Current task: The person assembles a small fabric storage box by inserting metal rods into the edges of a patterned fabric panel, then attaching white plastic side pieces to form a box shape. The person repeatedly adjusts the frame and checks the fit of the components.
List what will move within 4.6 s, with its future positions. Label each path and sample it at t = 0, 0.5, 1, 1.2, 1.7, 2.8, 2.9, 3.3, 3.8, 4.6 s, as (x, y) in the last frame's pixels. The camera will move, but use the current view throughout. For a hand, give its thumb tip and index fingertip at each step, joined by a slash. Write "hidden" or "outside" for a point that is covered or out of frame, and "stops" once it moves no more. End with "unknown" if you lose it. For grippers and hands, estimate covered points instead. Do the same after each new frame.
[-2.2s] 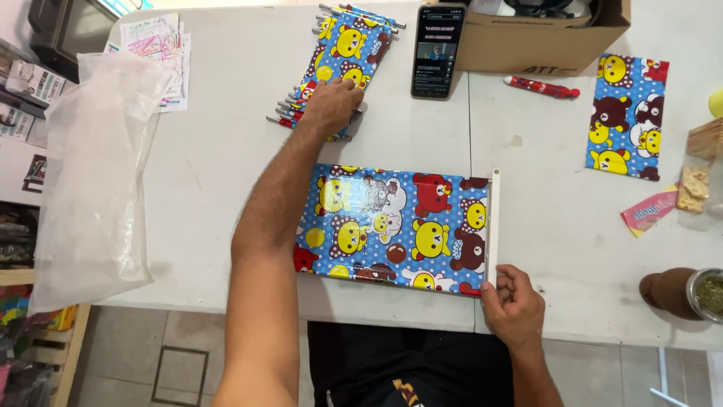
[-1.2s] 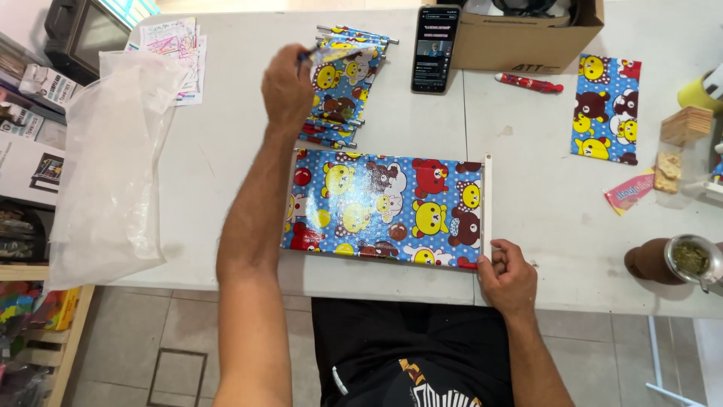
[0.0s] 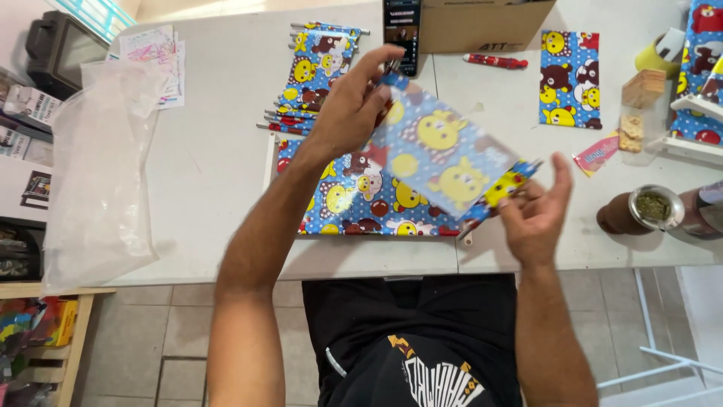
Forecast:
narrow cartoon fabric panel with metal rods: (450, 149) (512, 147) (509, 144) (509, 141) (508, 141) (474, 156) (478, 154) (473, 150) (470, 155) (467, 155)
left hand: (384, 88)/(400, 53) (473, 79)/(486, 74) (478, 79)/(490, 76) (477, 78)/(490, 75) (479, 80)/(490, 74) (477, 94)/(487, 93) (479, 95)/(487, 94) (480, 86)/(479, 96) (475, 79)/(468, 102) (468, 82)/(471, 100)
right hand: (503, 199)/(552, 157) (553, 211)/(595, 182) (541, 208)/(579, 181) (539, 206)/(578, 179) (539, 205)/(578, 178) (483, 227)/(507, 208) (486, 228)/(511, 215) (484, 228)/(504, 219) (483, 225)/(499, 219) (495, 210)/(500, 213)

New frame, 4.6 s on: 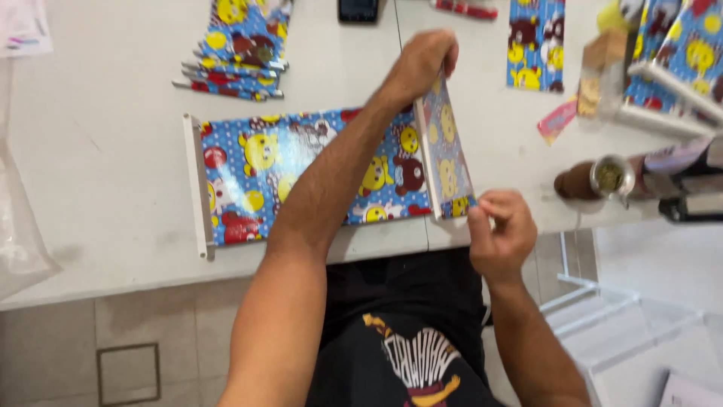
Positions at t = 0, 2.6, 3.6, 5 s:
narrow cartoon fabric panel with metal rods: (447, 141) (466, 135) stops
brown mate cup with metal straw: (596, 179) (596, 179) (527, 293) (473, 280)
left hand: (444, 45)/(447, 68) (407, 357)/(407, 351) (402, 281)/(392, 282) (524, 392)/(518, 378)
right hand: (477, 206)/(482, 208) (583, 210)/(632, 210) (499, 340)/(624, 245) (439, 301)/(510, 237)

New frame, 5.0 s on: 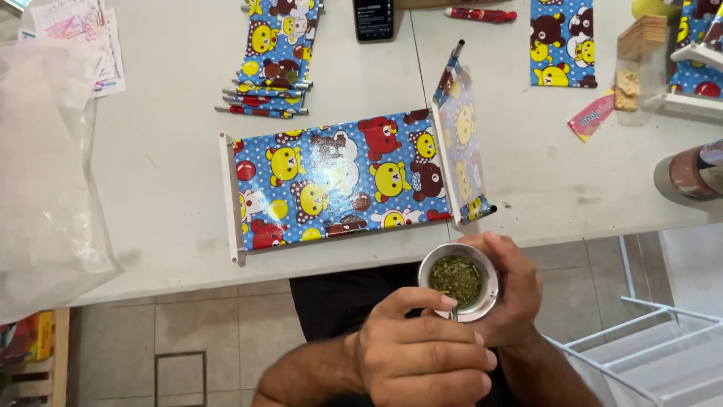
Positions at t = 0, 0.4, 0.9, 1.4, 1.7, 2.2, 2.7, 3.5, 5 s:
narrow cartoon fabric panel with metal rods: (278, 40) (278, 40) (278, 40) (278, 40) (273, 31) (273, 19) (281, 56) (232, 140) (233, 159)
brown mate cup with metal straw: (459, 283) (486, 285) (641, 192) (608, 203) stops
left hand: (480, 390)/(483, 378) (495, 397)/(513, 391) (240, 229)/(211, 212) (263, 207)/(244, 189) (255, 82)/(265, 95) (256, 64)/(252, 63) (178, 30)/(157, 10) (105, 216)/(56, 185) (177, 234)/(149, 222)
right hand: (425, 303)/(490, 240) (453, 316)/(523, 247) (614, 194)/(705, 178) (609, 229)/(624, 256) (453, 239)/(466, 232) (441, 238)/(450, 234) (380, 248)/(391, 220) (252, 112)/(229, 73) (205, 113)/(199, 98)

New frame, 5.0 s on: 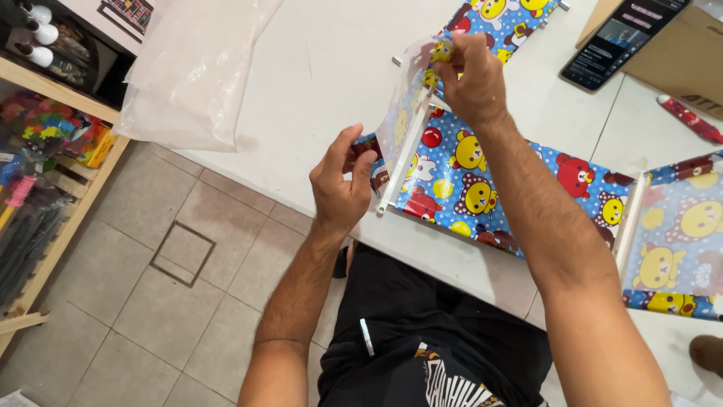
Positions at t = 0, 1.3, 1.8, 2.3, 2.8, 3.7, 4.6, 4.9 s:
narrow cartoon fabric panel with metal rods: (404, 111) (413, 126) (415, 125) (417, 118) (419, 113) (428, 112) stops
left hand: (370, 154)/(357, 129) (390, 185)/(380, 160) (396, 194)/(388, 172) (395, 202)/(393, 192) (395, 202)/(389, 184) (379, 189)/(370, 190) (444, 74)/(452, 76) (441, 66)/(452, 76)
right hand: (436, 58)/(455, 43) (433, 63)/(448, 43) (433, 64)/(445, 47) (457, 61)/(448, 54) (457, 56)/(453, 36) (567, 296)/(601, 299) (569, 294)/(598, 299) (569, 292)/(594, 298)

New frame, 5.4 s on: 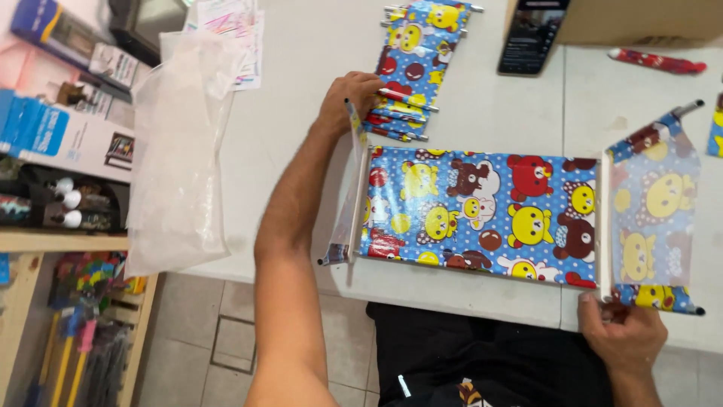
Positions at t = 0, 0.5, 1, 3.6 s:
cartoon fabric shelf with white end bars: (483, 216) (455, 209) (455, 215) (455, 215)
narrow cartoon fabric panel with metal rods: (652, 213) (622, 200) (635, 239) (635, 239)
cartoon fabric shelf with white end bars: hidden outside outside (501, 227)
left hand: (383, 99)/(384, 87) (296, 102)/(293, 86) (420, 330)/(423, 326) (271, 290)/(263, 225)
right hand: (589, 295)/(613, 296) (583, 300)/(594, 295) outside outside

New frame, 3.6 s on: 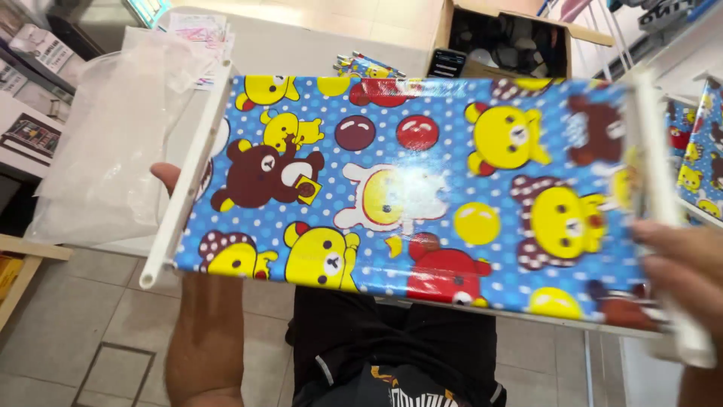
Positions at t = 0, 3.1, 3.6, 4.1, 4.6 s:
narrow cartoon fabric panel with metal rods: hidden (292, 179) (286, 198) (299, 192) (307, 197)
cartoon fabric shelf with white end bars: (418, 192) (612, 167) (452, 183) (451, 178) (449, 178)
left hand: (238, 212)/(237, 164) (296, 239)/(290, 214) (270, 151)/(280, 139) (295, 122)/(313, 127) (300, 119)/(318, 124)
right hand: (652, 304)/(647, 265) outside (285, 93)/(291, 102) (289, 97)/(295, 113) (297, 99)/(306, 119)

